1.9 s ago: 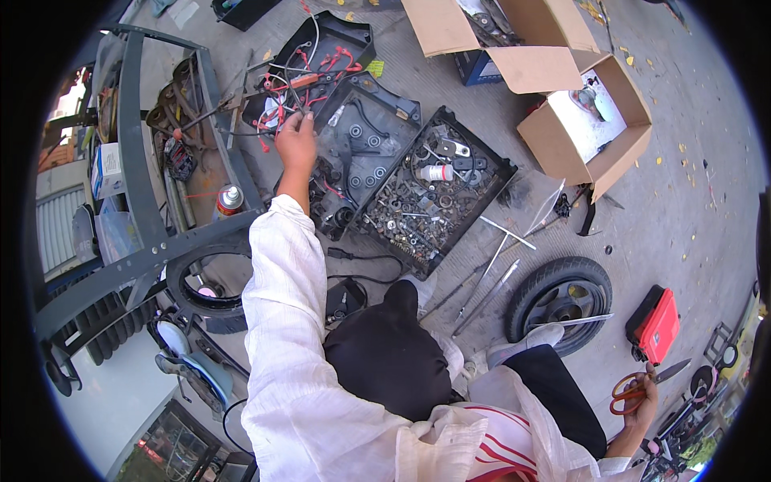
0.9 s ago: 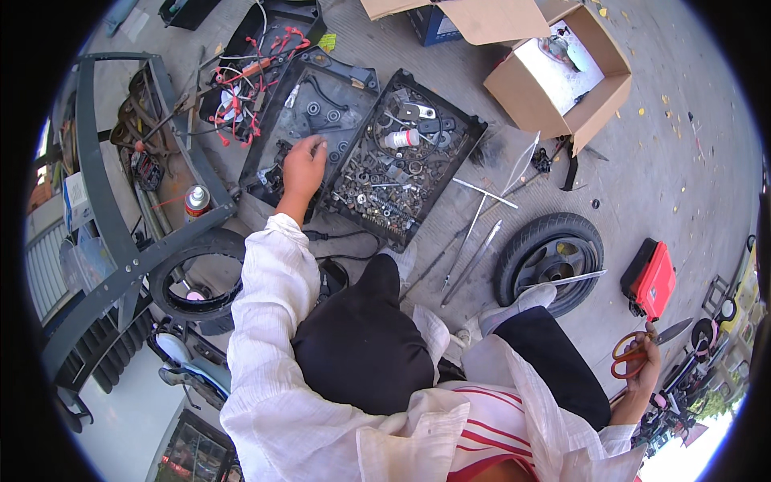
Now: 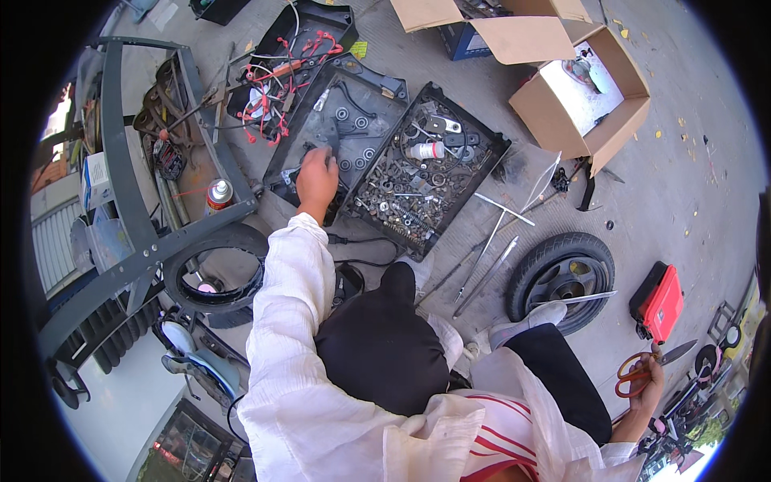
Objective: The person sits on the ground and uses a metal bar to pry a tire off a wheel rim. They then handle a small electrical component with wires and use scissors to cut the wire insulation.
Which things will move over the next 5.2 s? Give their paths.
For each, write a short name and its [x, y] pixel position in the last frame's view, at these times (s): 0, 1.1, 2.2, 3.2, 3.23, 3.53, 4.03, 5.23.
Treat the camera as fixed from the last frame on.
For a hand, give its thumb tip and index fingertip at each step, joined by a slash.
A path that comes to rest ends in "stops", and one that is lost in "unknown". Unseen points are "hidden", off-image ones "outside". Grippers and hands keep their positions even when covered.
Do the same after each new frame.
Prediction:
orange-handled scissors: [652, 365] [649, 360] [653, 359] [667, 389] [669, 393] [661, 427] [663, 402] [658, 394]
short white cable with red terminal cover: hidden hidden [222, 55] hidden hidden hidden [729, 373] [598, 407]
small black rubber terminal cap: hidden hidden hidden [555, 135] [610, 207] [668, 396] [674, 395] [655, 386]
left hand: [333, 159]/[326, 147] [246, 135]/[250, 134] [204, 81]/[210, 83] unknown
right hand: [653, 359]/[653, 343] [652, 354]/[651, 340] [653, 353]/[654, 338] [673, 388]/[676, 372] [677, 390]/[679, 371] [674, 442]/[677, 402] [673, 404]/[668, 389] [655, 399]/[653, 381]

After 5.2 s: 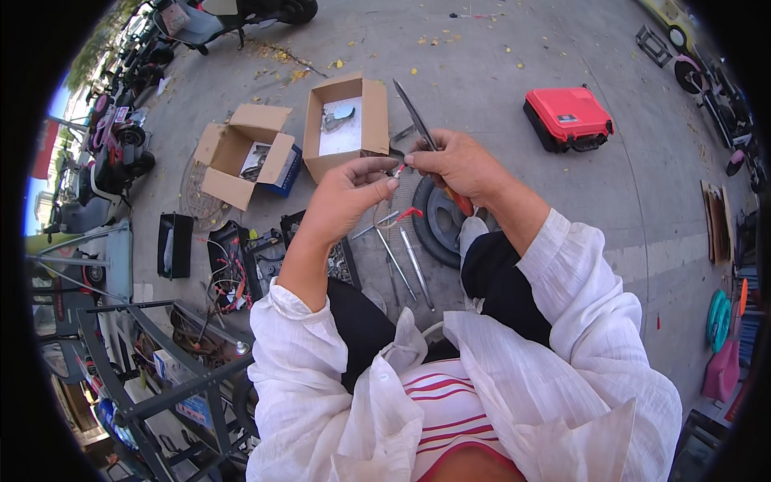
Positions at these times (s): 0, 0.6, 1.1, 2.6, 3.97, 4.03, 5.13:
orange-handled scissors: [432, 149] [443, 145] [443, 153] [414, 165] [404, 159] [398, 165] [399, 176]
short white cable with red terminal cover: [377, 219] [363, 223] [366, 225] [354, 207] [284, 229] [284, 234] [280, 234]
small black rubber terminal cap: [399, 158] [407, 151] [413, 157] [323, 135] [320, 139] stops
left hand: [392, 179]/[395, 167] [375, 167]/[384, 165] [386, 169]/[393, 173] [323, 145]/[323, 135] [328, 150]/[315, 125] stops
right hand: [406, 158]/[412, 157] [418, 137]/[420, 152] [420, 140]/[428, 159] [417, 186]/[417, 164] [413, 203]/[409, 150] [416, 203]/[407, 147] [422, 203]/[397, 160]

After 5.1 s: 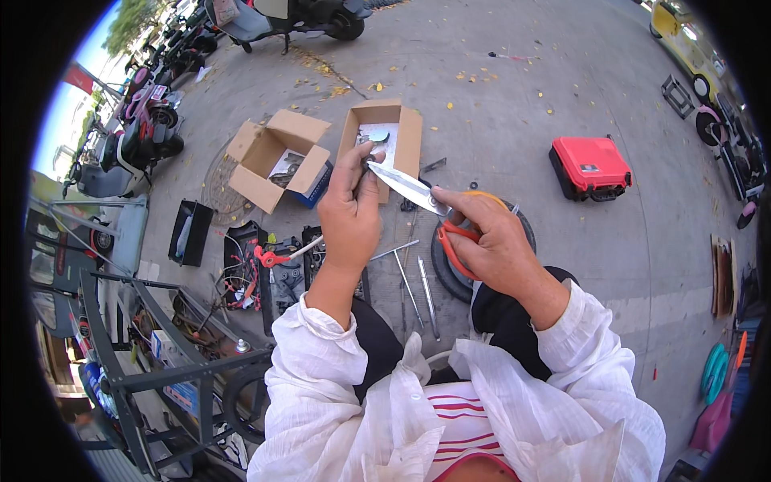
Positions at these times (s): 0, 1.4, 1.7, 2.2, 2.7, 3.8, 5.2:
orange-handled scissors: [438, 206] [443, 208] [445, 207] [447, 209] [447, 213] [506, 178] [456, 176]
short white cable with red terminal cover: [318, 241] [380, 242] [383, 243] [377, 250] [377, 252] [285, 305] [327, 345]
left hand: [372, 172]/[366, 146] [347, 167]/[368, 150] [346, 163]/[371, 149] [351, 164]/[374, 155] [357, 167]/[377, 159] [259, 277]/[268, 272] [325, 353]/[326, 343]
right hand: [455, 234]/[440, 191] [457, 235]/[444, 191] [458, 236]/[446, 192] [457, 234]/[449, 197] [457, 238]/[449, 201] [499, 194]/[500, 158] [454, 198]/[455, 161]

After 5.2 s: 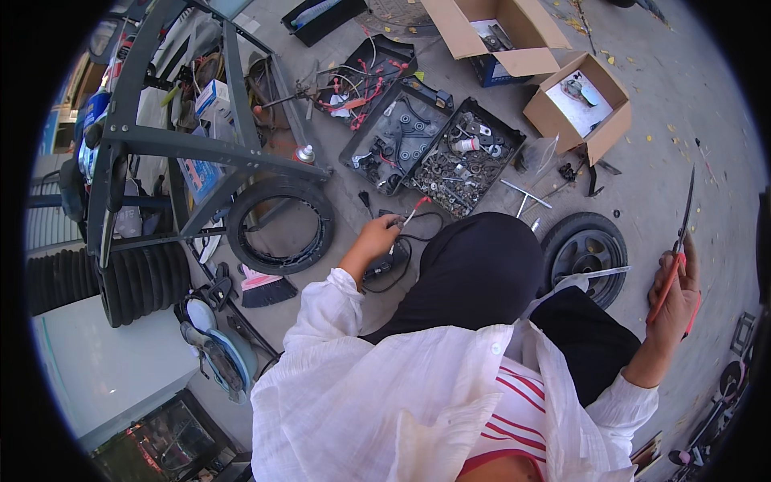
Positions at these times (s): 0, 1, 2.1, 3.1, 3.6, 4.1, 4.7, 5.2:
orange-handled scissors: [679, 249] [672, 255] [666, 480] [599, 468] [617, 435] [645, 366] [683, 398] [682, 384]
small black rubber terminal cap: hidden hidden hidden hidden hidden hidden [684, 236] [685, 278]
left hand: [396, 229]/[402, 219] [397, 217]/[403, 210] [524, 73]/[526, 51] unknown
right hand: [668, 262]/[685, 235] [666, 261]/[682, 237] outside outside/[580, 478] [609, 445]/[618, 434] [636, 378]/[649, 364] [684, 397]/[670, 392] [683, 387]/[675, 370]

